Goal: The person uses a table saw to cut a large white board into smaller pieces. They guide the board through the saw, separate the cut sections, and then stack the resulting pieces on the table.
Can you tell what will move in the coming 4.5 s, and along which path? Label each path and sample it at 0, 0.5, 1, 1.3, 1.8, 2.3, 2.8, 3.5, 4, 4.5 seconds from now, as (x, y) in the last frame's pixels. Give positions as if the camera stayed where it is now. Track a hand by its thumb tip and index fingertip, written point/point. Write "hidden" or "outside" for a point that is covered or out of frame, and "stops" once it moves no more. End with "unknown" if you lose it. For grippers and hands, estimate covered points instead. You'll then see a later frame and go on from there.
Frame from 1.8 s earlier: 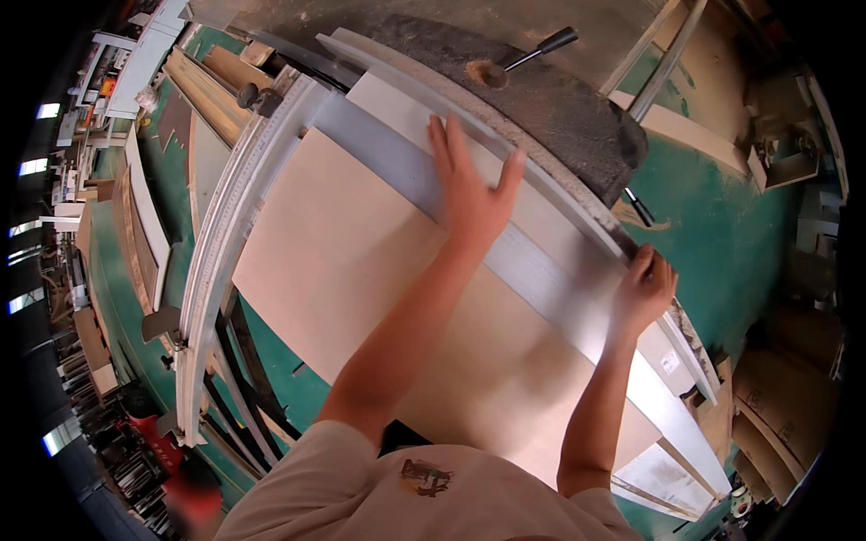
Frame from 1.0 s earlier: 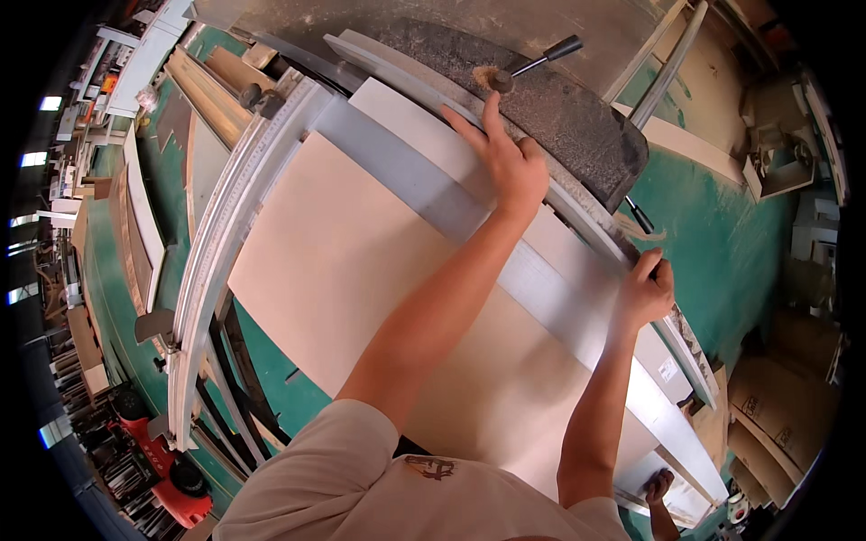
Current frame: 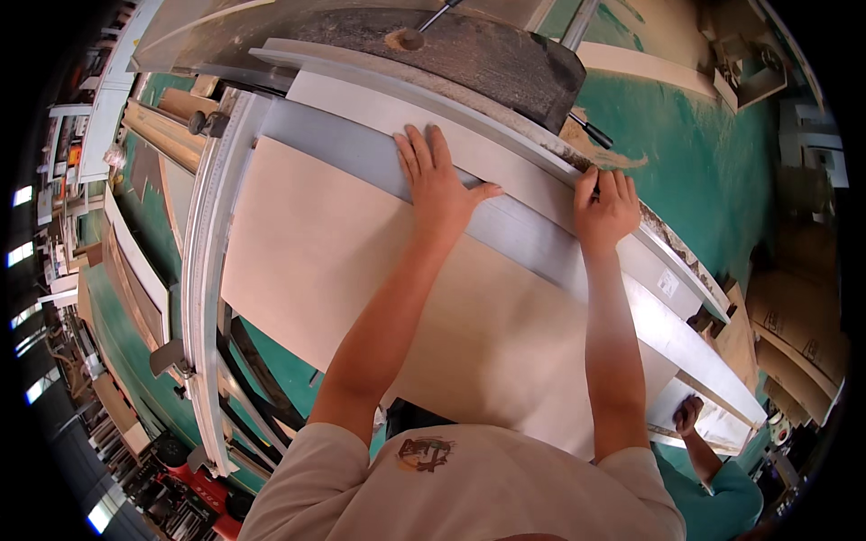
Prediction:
white board strip with label: (507, 169) (499, 168) (502, 167) (502, 167) (502, 167) (502, 167) (501, 165) (496, 161) (531, 189) (541, 192)
metal rip fence with black clamp base: (507, 124) (500, 122) (509, 127) (514, 132) (500, 124) (504, 120) (506, 116) (501, 109) (553, 131) (553, 131)
left hand: (498, 190)/(433, 130) (477, 134)/(401, 105) (441, 75)/(380, 84) (447, 56)/(377, 72) (443, 76)/(379, 87) (447, 73)/(380, 87) (466, 129)/(400, 106) (503, 185)/(436, 122) (492, 179)/(435, 120) (492, 210)/(463, 156)
right hand: (594, 168)/(594, 184) (594, 163)/(597, 183) (610, 159)/(604, 185) (614, 147)/(609, 170) (606, 160)/(604, 187) (609, 157)/(603, 182) (595, 158)/(599, 176) (591, 160)/(594, 168) (584, 326)/(592, 314) (652, 280)/(660, 270)

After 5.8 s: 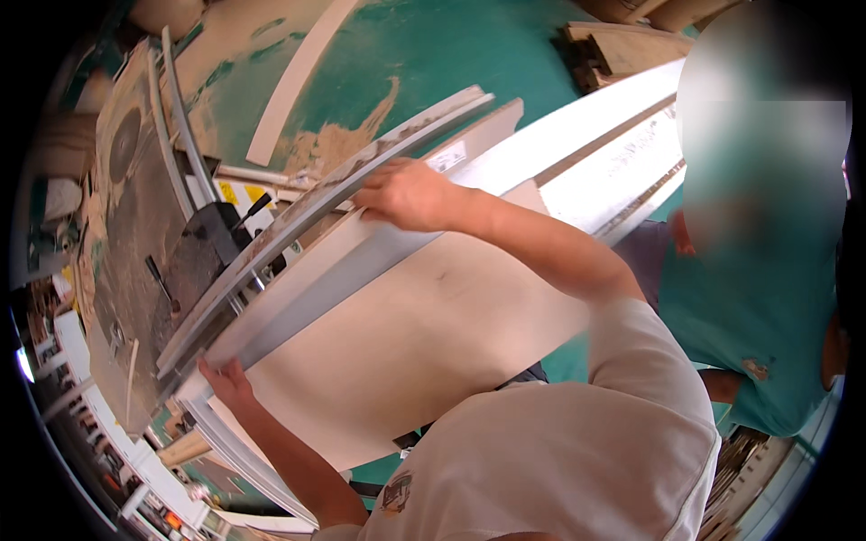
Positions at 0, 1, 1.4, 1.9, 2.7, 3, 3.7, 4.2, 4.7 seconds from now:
large pale wooden board: (406, 338) (406, 338) (389, 297) (361, 316) (357, 283) (346, 263) (333, 264) (329, 272) (327, 276)
white board strip with label: (345, 237) (527, 291) (692, 216) (637, 139) (652, 187) stops
sliding saw table with crosscut fence: (250, 467) (250, 467) (250, 467) (250, 467) (250, 467) (250, 467) (250, 467) (250, 467) (272, 491)
left hand: (199, 355)/(208, 345) (272, 394)/(268, 374) (332, 431)/(318, 432) (359, 445)/(347, 451) (337, 416)/(338, 424) (312, 401)/(314, 405) (319, 415)/(317, 414) (364, 448)/(350, 455) (259, 433)/(239, 460)
right hand: (372, 225)/(373, 208) (571, 338)/(589, 291) (664, 203)/(673, 213) (656, 129)/(665, 135) (510, 246)/(521, 205) (481, 212)/(491, 171) (461, 262)/(441, 242) (355, 413)/(327, 405) (347, 417)/(319, 409)

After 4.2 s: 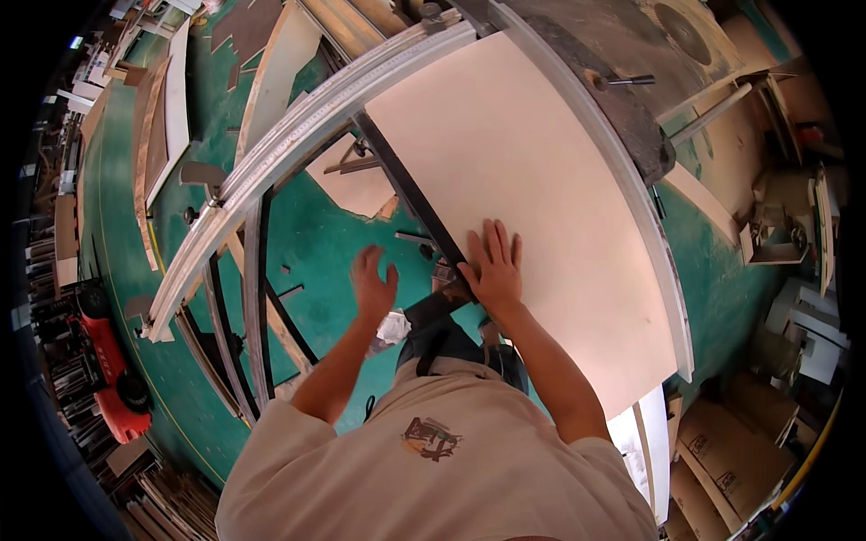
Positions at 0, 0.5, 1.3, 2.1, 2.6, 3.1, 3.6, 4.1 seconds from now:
large pale wooden board: (541, 210) (544, 202) (540, 188) (510, 172) (520, 185) (505, 167) stops
sliding saw table with crosscut fence: (264, 162) (313, 121) (299, 123) (280, 127) (280, 127) (281, 126) (285, 119) (292, 123)
left hand: (390, 259)/(379, 240) (387, 109)/(343, 70) (379, 105)/(342, 66) (373, 99)/(334, 66) unknown
right hand: (465, 266)/(475, 234) (462, 258)/(472, 224) (459, 252)/(465, 219) (450, 235)/(455, 201) (445, 224)/(450, 191) (440, 215)/(444, 183) (439, 209)/(442, 179) (438, 206)/(442, 177)

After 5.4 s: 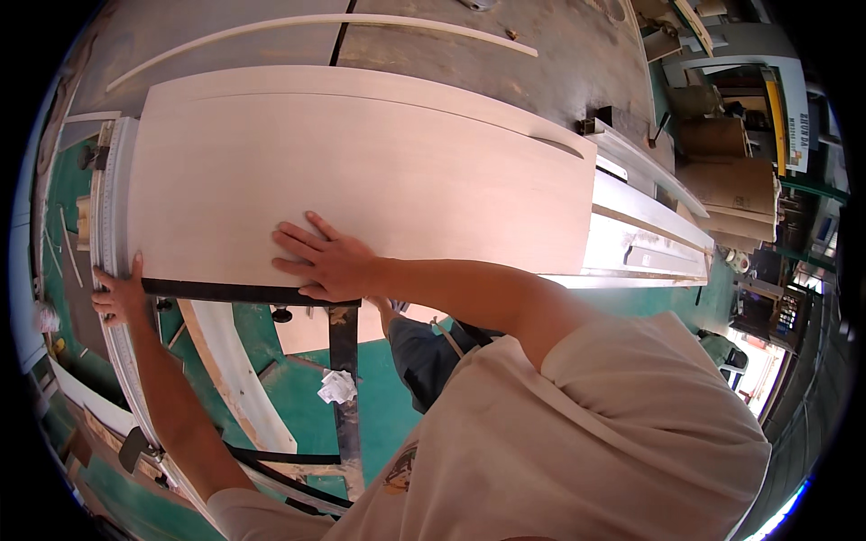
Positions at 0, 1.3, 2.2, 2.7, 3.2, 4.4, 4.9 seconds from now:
large pale wooden board: (365, 189) (347, 204) (465, 220) (465, 220) (465, 220) (487, 247) (524, 317)
plain pale board strip: hidden (419, 91) (359, 41) (343, 240) (531, 350) (545, 401) (558, 416)
sliding saw table with crosscut fence: (122, 325) (124, 346) (110, 280) (115, 240) (136, 294) (262, 483) (262, 483)
left hand: (135, 253)/(94, 264) (152, 282)/(95, 267) (148, 273)/(96, 259) (152, 267)/(103, 257) (171, 255)/(120, 247) (392, 266)/(340, 238) (414, 397)/(399, 370)
right hand: (303, 290)/(279, 263) (307, 279)/(287, 238) (297, 51)/(299, 36) (158, 330)/(127, 289) (335, 371)/(319, 326) (554, 392)/(563, 368) (498, 420)/(501, 401)

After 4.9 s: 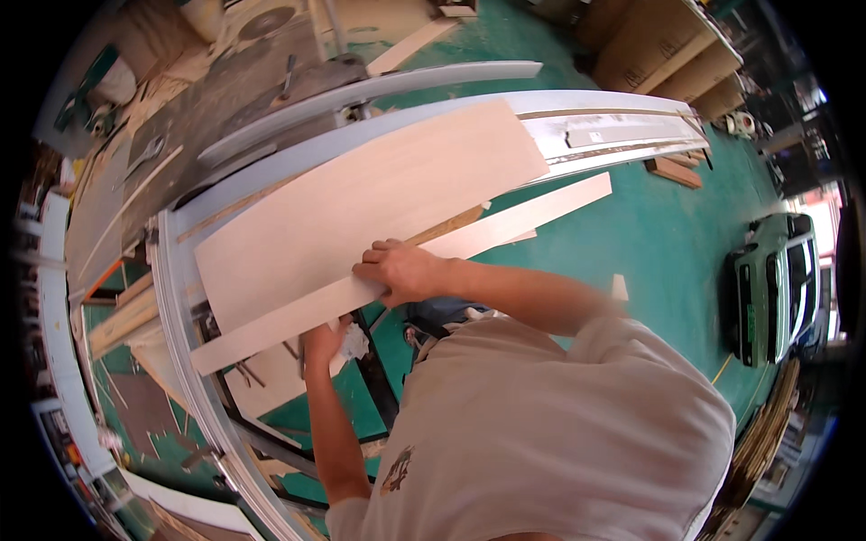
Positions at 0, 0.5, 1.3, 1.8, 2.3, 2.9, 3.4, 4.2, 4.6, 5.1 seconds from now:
large pale wooden board: (372, 210) (399, 175) (389, 191) (389, 191) (389, 191) (389, 191) (389, 191) (389, 191) (389, 191) (352, 203)
white board strip with label: (622, 135) (622, 135) (595, 139) (534, 78) (512, 75) (457, 54) outside outside outside (220, 230)
plain pale board strip: (419, 257) (518, 155) (524, 82) (498, 66) (509, 83) (457, 80) outside outside outside (208, 243)
left hand: (344, 324)/(324, 307) (425, 261)/(407, 227) (487, 171)/(459, 151) (511, 32)/(500, 27) outside outside (441, 15)/outside (440, 22)/(438, 20) (456, 25)/(457, 40) (276, 261)/(283, 281)
right hand: (384, 298)/(355, 272) (462, 190)/(452, 166) (587, 128)/(601, 130) (539, 103)/(557, 83) (505, 74)/(535, 34) (499, 102)/(508, 60) (427, 155)/(435, 114) (408, 177)/(415, 147) (413, 183)/(422, 148) (368, 247)/(345, 224)

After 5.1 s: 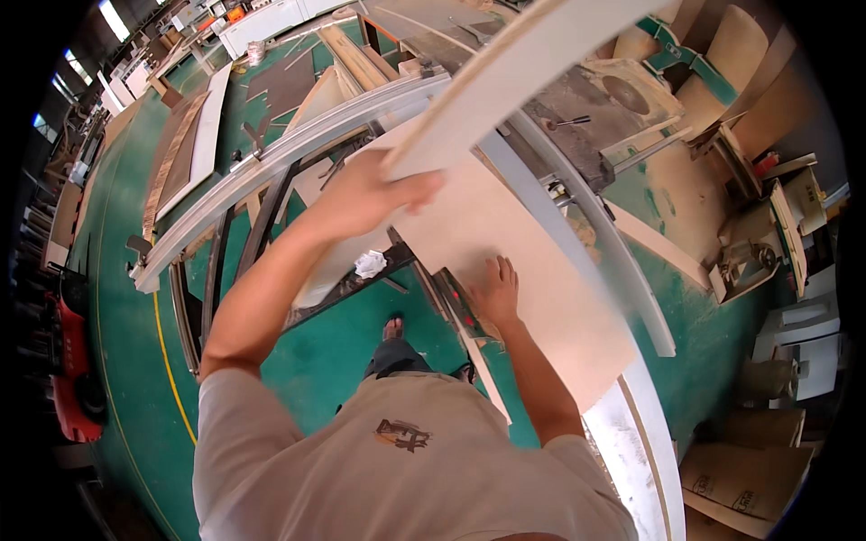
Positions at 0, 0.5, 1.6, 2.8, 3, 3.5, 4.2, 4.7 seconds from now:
large pale wooden board: (507, 257) (477, 237) (362, 177) stops
white board strip with label: (453, 128) (312, 144) (327, 189) (300, 197) (315, 188) (317, 177) (321, 171) (319, 167)
plain pale board strip: (440, 115) (306, 138) (330, 183) (302, 200) (315, 191) (317, 180) (323, 174) (321, 170)
left hand: (439, 181)/(424, 194) (272, 211)/(265, 222) (316, 206)/(313, 212) (211, 254)/(207, 262) (210, 258)/(206, 265) (208, 248)/(206, 256) stops
right hand: (470, 286)/(487, 259) (483, 297)/(498, 274) (373, 184)/(353, 164) (375, 175)/(361, 157) (369, 166)/(358, 153) (363, 157)/(358, 145) (358, 154)/(353, 143) (358, 148)/(351, 141)

